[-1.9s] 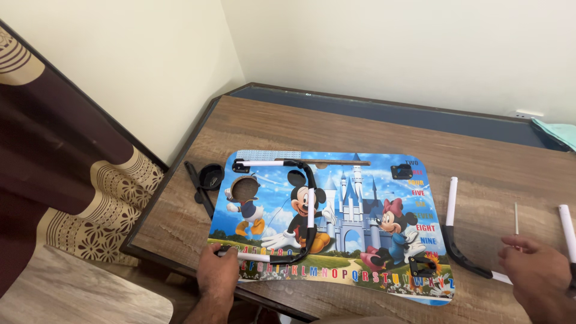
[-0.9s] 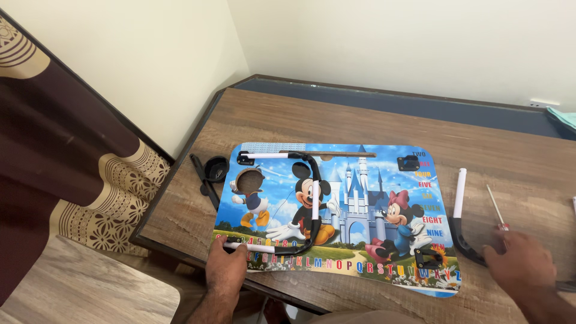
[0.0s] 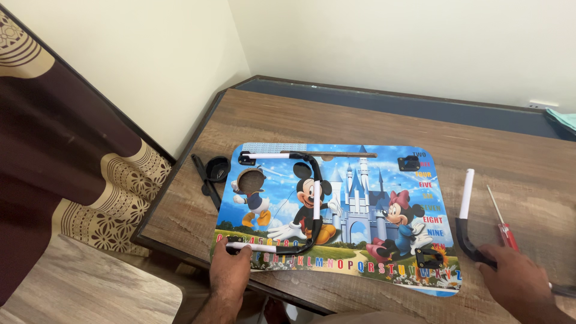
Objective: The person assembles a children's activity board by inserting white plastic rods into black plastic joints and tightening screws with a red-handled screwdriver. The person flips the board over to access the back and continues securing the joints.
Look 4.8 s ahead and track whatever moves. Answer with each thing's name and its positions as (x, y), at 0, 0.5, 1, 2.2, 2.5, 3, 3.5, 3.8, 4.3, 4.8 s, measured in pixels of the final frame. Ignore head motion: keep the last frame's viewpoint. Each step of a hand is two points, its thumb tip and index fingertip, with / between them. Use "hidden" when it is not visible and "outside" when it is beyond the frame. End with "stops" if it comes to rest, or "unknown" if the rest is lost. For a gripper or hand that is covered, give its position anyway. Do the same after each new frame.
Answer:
U-shaped white and black leg frame: (513, 273) (502, 255) (421, 234) (318, 204) (321, 212) (320, 212) (323, 211) (323, 210) (327, 206) (330, 204)
left hand: (248, 251)/(226, 244) (246, 241)/(221, 237) (352, 237)/(344, 223) (329, 227)/(325, 230) (330, 230)/(329, 233) (328, 229)/(327, 233) (335, 225)/(334, 231) (336, 226)/(333, 231) (337, 221)/(333, 229) (340, 230)/(337, 228)
right hand: (480, 268)/(484, 254) (478, 250)/(489, 247) (404, 193)/(421, 191) (453, 254)/(453, 254) (448, 257)/(442, 257) stops

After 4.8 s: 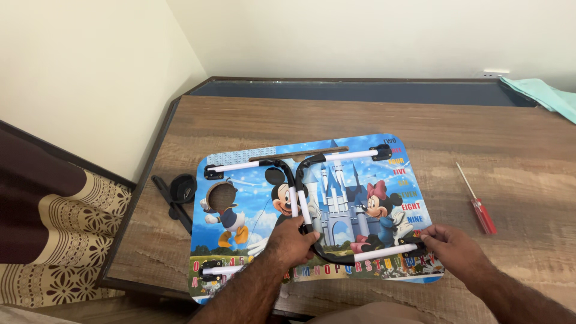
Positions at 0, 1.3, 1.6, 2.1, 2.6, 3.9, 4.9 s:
U-shaped white and black leg frame: (304, 207) (292, 197) (287, 191) (286, 201) (291, 213) (301, 228) (302, 195)
left hand: (317, 235)/(313, 232) (299, 223)/(299, 213) (296, 212)/(294, 202) (287, 205)/(286, 195) (285, 199)/(286, 185) (300, 205)/(289, 170) (307, 194)/(306, 191)
right hand: (423, 237)/(420, 243) (430, 227)/(429, 233) (429, 196)/(415, 217) (491, 160)/(410, 198) (423, 261)/(415, 262) (397, 275)/(394, 277) (426, 181)/(418, 169)

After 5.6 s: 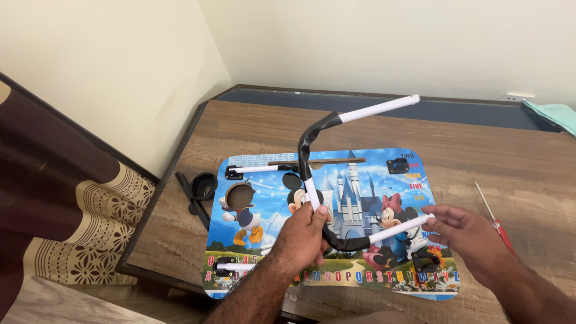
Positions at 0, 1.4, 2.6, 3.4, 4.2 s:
U-shaped white and black leg frame: (312, 195) (316, 202) (314, 211) stops
left hand: (323, 207)/(327, 224) (333, 237)/(322, 230) (328, 243)/(319, 235) (327, 247)/(317, 235) (333, 246)/(313, 221)
right hand: (431, 222)/(423, 213) (424, 248)/(422, 247) (436, 258)/(431, 254) stops

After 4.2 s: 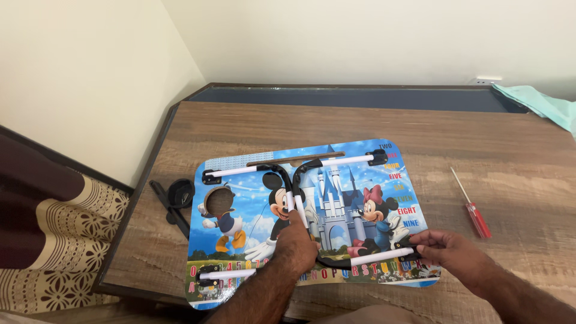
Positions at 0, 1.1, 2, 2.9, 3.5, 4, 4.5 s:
U-shaped white and black leg frame: (301, 212) (302, 211) (304, 212) (308, 212) (309, 207) stops
left hand: (318, 246)/(296, 222) (315, 244)/(295, 213) (316, 245)/(296, 212) (325, 251)/(299, 209) (324, 243)/(300, 206) stops
right hand: (419, 246)/(414, 242) (421, 247)/(414, 243) (411, 240)/(408, 233) (378, 165)/(376, 157) (379, 163)/(377, 156) (383, 164)/(381, 150) (386, 169)/(388, 144)

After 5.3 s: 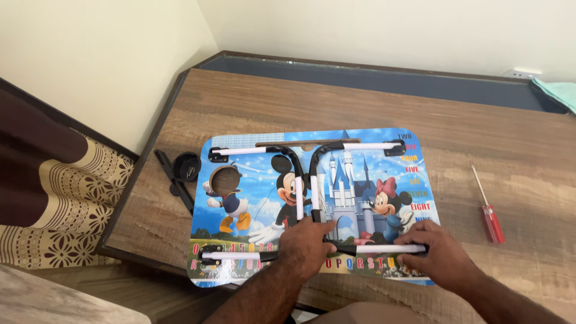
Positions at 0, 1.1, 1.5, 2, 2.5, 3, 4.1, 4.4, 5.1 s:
U-shaped white and black leg frame: (315, 193) (315, 197) (321, 195) (325, 191) (324, 190) (329, 189) (325, 193) (323, 193) (320, 194)
left hand: (336, 251)/(334, 223) (337, 253)/(324, 217) (337, 246)/(322, 218) (336, 241)/(317, 223) (347, 233)/(324, 216) (355, 237)/(328, 216) (362, 241)/(337, 214) (366, 241)/(342, 213) (378, 244)/(351, 216)
right hand: (398, 261)/(398, 245) (399, 259)/(402, 248) (404, 255)/(407, 250) (407, 231)/(409, 231) (395, 223)/(396, 223) (399, 222)/(398, 222) (418, 231)/(419, 232) (414, 237)/(416, 234) (411, 249)/(416, 244)

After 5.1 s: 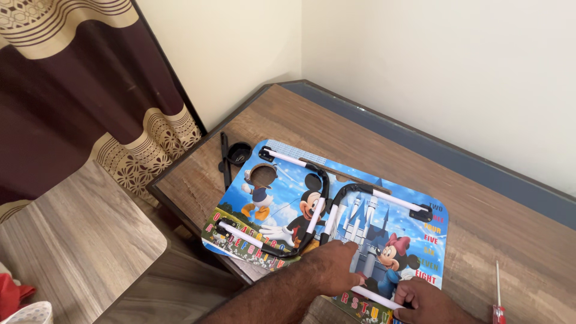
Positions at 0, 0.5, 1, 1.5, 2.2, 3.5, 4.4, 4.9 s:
U-shaped white and black leg frame: (331, 219) (331, 219) (329, 217) (319, 217) (342, 222) (346, 229) stops
left hand: (363, 284)/(350, 249) (359, 285)/(348, 251) (355, 285)/(347, 251) (346, 281)/(343, 253) (336, 267)/(338, 245) (279, 183)/(279, 182) (246, 161)/(237, 159) (246, 162)/(238, 161)
right hand: (398, 314)/(405, 311) (396, 314)/(402, 310) (394, 316)/(396, 305) (384, 315)/(386, 294) outside/(406, 301) (370, 287)/(397, 277) (372, 281)/(391, 274) (373, 281)/(391, 272)

